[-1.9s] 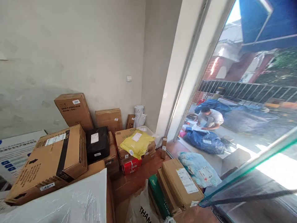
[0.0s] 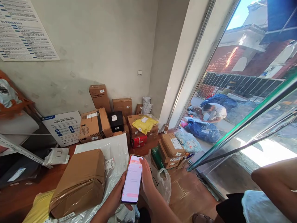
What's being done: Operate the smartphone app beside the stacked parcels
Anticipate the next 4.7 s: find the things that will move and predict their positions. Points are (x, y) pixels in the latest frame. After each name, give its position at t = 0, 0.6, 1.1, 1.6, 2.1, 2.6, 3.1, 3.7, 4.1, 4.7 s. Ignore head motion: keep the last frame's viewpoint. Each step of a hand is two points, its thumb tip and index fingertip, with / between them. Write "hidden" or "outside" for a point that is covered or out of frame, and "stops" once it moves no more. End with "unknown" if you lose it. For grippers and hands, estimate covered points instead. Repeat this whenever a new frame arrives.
left hand: (127, 173)/(131, 169) (124, 179)/(124, 166) (122, 193)/(124, 165) (122, 198)/(122, 165) (120, 200)/(121, 165) (122, 199)/(121, 166) (120, 201)/(121, 165) (121, 204)/(123, 167) (121, 205)/(122, 168) (121, 204)/(123, 165)
right hand: (139, 158)/(137, 161) (133, 168)/(130, 163) (132, 185)/(129, 167) (131, 191)/(130, 169) (129, 191)/(129, 168) (130, 190)/(129, 167) (130, 193)/(130, 167) (129, 196)/(131, 167) (129, 188)/(130, 169) (136, 165)/(130, 168)

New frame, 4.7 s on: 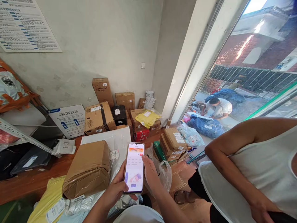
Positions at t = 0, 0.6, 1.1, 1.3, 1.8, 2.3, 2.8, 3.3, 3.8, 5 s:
right hand: (142, 155)/(135, 159) (143, 156)/(136, 163) (140, 163)/(135, 161) (139, 165)/(134, 161) (141, 156)/(135, 160) (139, 155)/(134, 160) (137, 170)/(133, 158) (135, 182)/(133, 160) (134, 180)/(132, 158) (132, 179)/(132, 157)

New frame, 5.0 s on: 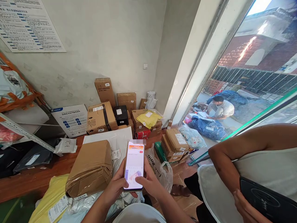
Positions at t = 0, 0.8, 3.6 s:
smartphone with lit screen: (135, 166) (135, 165) (146, 142)
left hand: (127, 186)/(126, 152) (128, 185)/(127, 153) (142, 139)/(143, 138)
right hand: (135, 179)/(135, 157) (141, 152)/(136, 156) (158, 147)/(150, 149)

